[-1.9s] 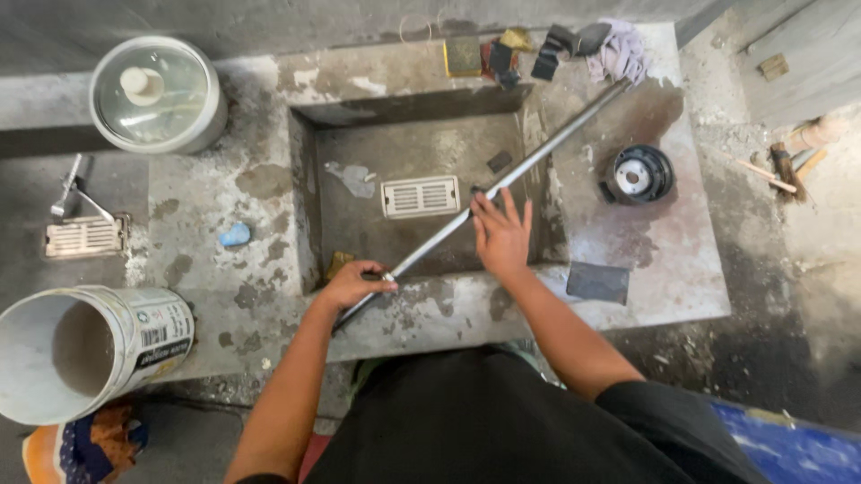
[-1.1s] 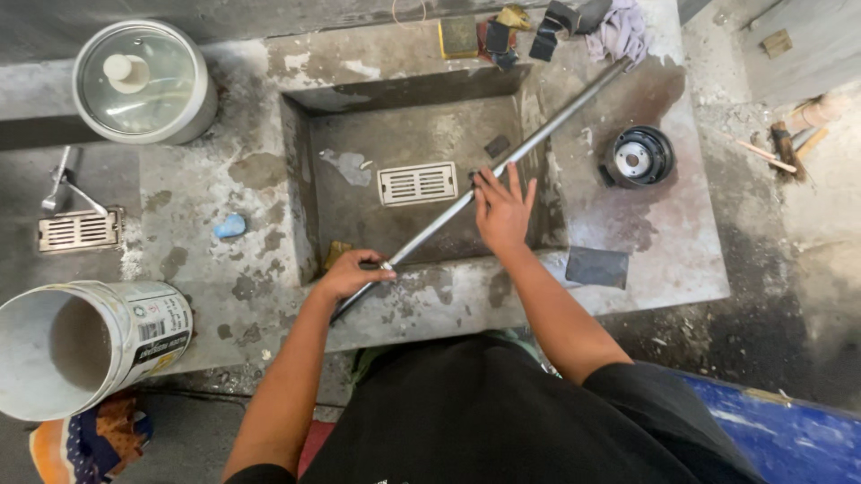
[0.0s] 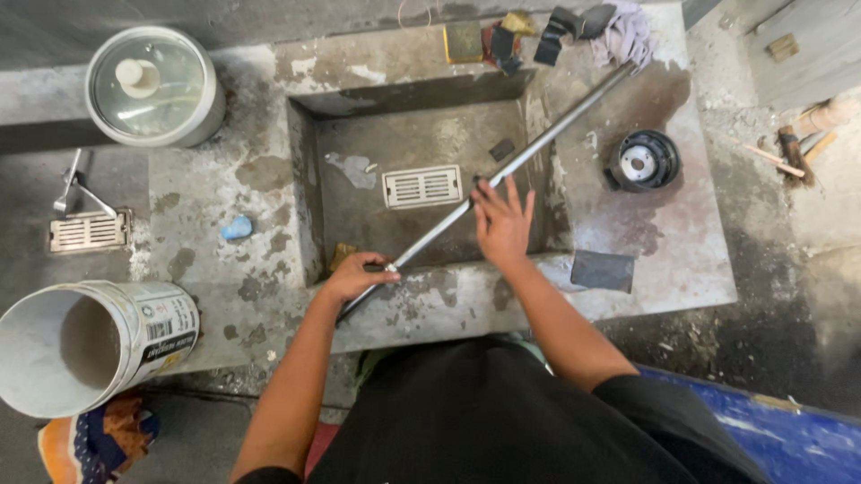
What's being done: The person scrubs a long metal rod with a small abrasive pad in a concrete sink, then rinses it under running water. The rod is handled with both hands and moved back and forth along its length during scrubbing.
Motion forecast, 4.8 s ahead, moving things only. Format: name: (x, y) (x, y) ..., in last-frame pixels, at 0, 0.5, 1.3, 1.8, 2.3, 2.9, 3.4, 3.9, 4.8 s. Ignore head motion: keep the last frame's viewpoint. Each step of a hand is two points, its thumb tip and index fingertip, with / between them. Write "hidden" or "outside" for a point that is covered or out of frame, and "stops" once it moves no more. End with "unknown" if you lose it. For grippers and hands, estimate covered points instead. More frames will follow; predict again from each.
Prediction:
small dark abrasive pad: (480, 186) (494, 177) (492, 181) (488, 192) (480, 201) (445, 225) (458, 211) (541, 140) (531, 143)
left hand: (397, 279)/(391, 263) (398, 278)/(390, 264) (398, 279)/(387, 264) (398, 278)/(390, 263) (398, 279)/(388, 263) (398, 279)/(390, 264) (397, 279)/(388, 265) (399, 278)/(392, 265) (394, 259)/(399, 264)
right hand: (478, 204)/(475, 189) (484, 196)/(481, 184) (482, 202)/(479, 188) (477, 208)/(474, 192) (469, 213)/(466, 197) (446, 234)/(441, 219) (458, 225)/(454, 210) (526, 161)/(524, 144) (511, 160)/(509, 144)

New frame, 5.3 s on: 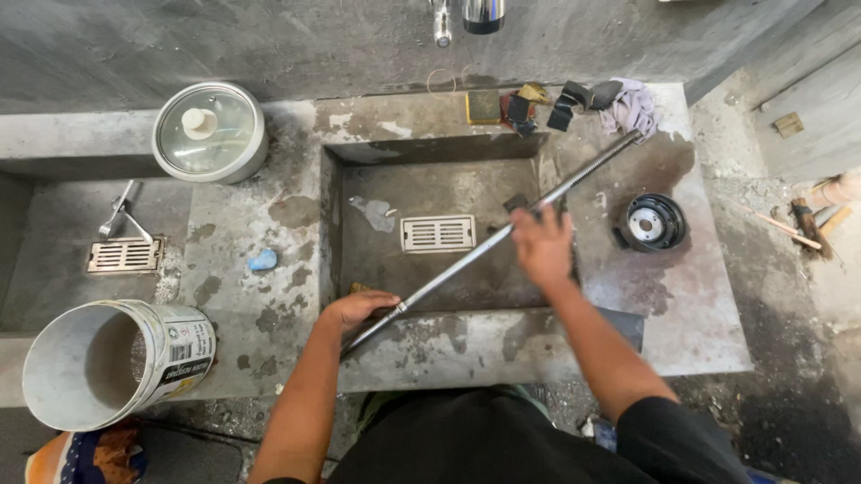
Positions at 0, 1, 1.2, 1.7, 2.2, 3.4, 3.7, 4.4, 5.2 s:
left hand: (401, 298)/(407, 301) (414, 318)/(410, 307) (413, 316)/(411, 306) (410, 312)/(408, 303) (408, 308)/(409, 302) (401, 292)/(406, 302) (403, 294)/(403, 296) (410, 316)/(392, 321) (410, 315)/(395, 307)
right hand: (511, 233)/(506, 220) (507, 237)/(504, 223) (441, 296)/(434, 281) (516, 227)/(514, 213) (512, 230)/(506, 218) (445, 297)/(437, 277) (468, 271)/(466, 250) (459, 270)/(454, 253) (430, 309)/(429, 278)

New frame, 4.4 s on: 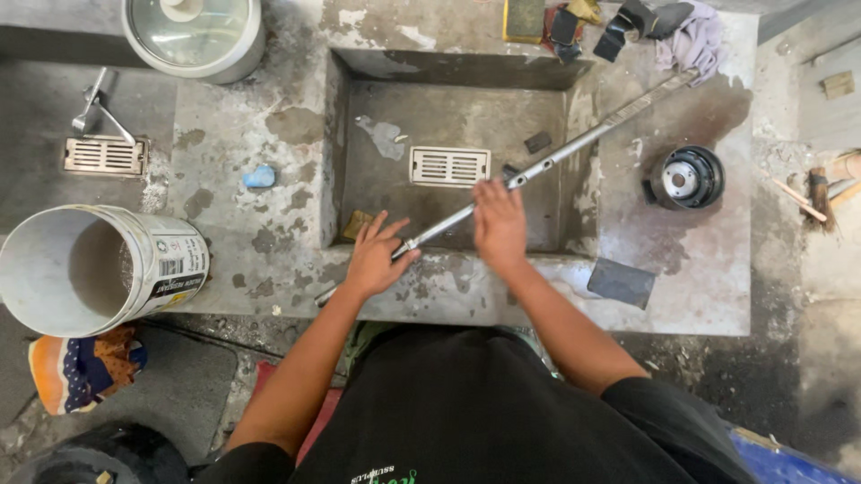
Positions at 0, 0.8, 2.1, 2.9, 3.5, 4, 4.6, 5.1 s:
small dark abrasive pad: hidden hidden (475, 210) (469, 208) (494, 202) (494, 199) (481, 199) (466, 212)
right hand: (476, 211)/(472, 191) (440, 250)/(441, 216) (459, 250)/(479, 201) (460, 237)/(479, 188) (470, 240)/(492, 192) (473, 230)/(497, 182) (461, 229)/(486, 182) (454, 240)/(474, 191)

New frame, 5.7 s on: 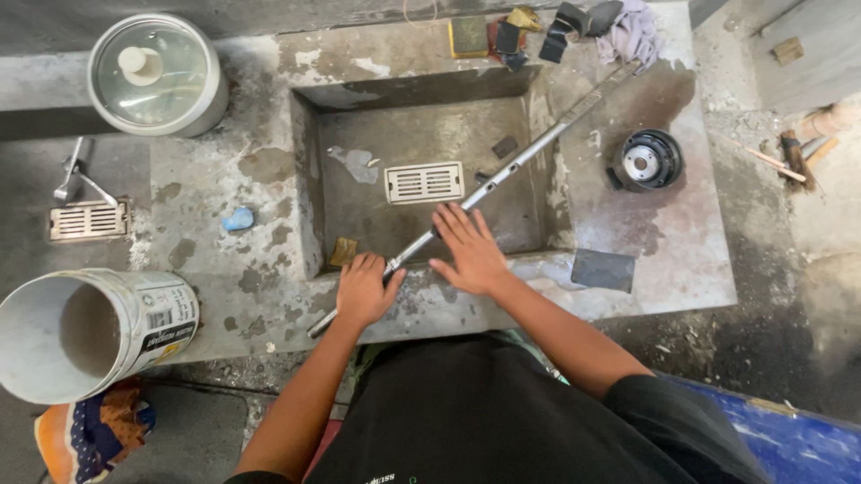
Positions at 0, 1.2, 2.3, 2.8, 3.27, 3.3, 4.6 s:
small dark abrasive pad: (439, 229) (455, 209) (464, 212) (459, 208) hidden hidden hidden
right hand: (434, 258)/(441, 210) (442, 237)/(458, 187) (450, 249)/(466, 198) (456, 220)/(452, 205) (460, 238)/(461, 199) (458, 240)/(460, 200) (453, 232)/(463, 184)

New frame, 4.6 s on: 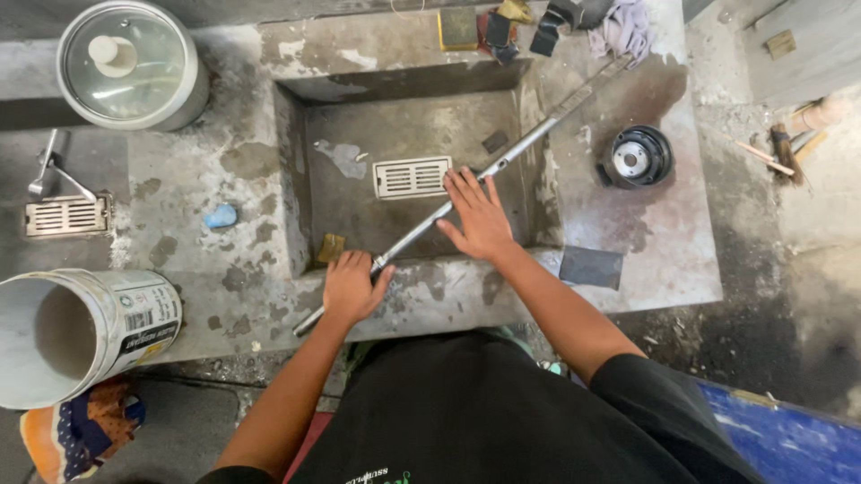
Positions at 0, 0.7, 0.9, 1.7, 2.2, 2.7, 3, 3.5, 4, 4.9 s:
small dark abrasive pad: hidden hidden hidden (377, 270) (378, 272) (381, 274) (383, 268) (387, 266) (387, 264) (422, 213)
left hand: (392, 270)/(370, 263) (390, 268)/(370, 253) (392, 272)/(369, 251) (391, 282)/(365, 261) (390, 286)/(367, 258) (392, 287)/(367, 261) (389, 286)/(367, 259) (393, 289)/(366, 259) (392, 286)/(368, 260) (401, 288)/(365, 260)
right hand: (439, 231)/(449, 181) (420, 271)/(428, 217) (406, 270)/(413, 218) (372, 292)/(371, 242) (374, 294)/(376, 243) (376, 294)/(378, 242) (376, 283)/(376, 234) (381, 276)/(381, 225) (378, 281)/(378, 228) (416, 248)/(426, 197)

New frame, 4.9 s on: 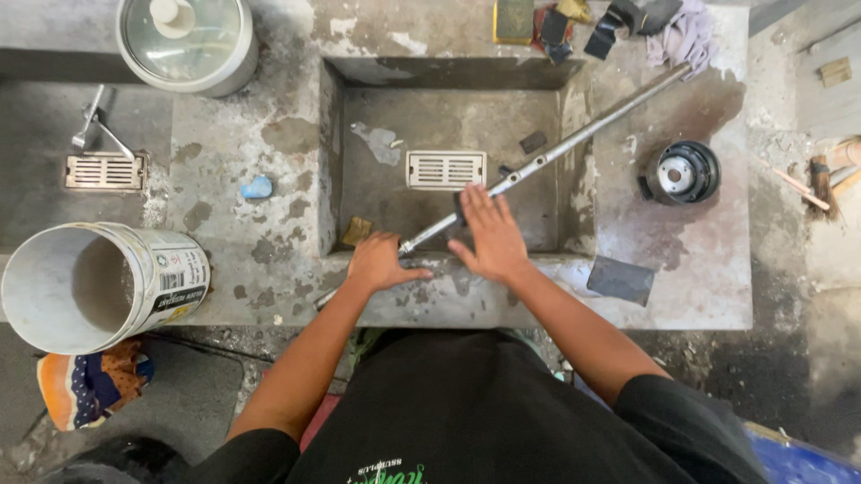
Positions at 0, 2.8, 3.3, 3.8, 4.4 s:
long metal rod: (503, 186) (525, 170) (524, 171) (518, 176) (526, 172)
small dark abrasive pad: (461, 206) (490, 187) (487, 188) (493, 187) (444, 218)
right hand: (451, 241)/(467, 190) (464, 203)/(486, 159) (464, 205)/(485, 161) (482, 203)/(486, 167) (460, 241)/(445, 210)

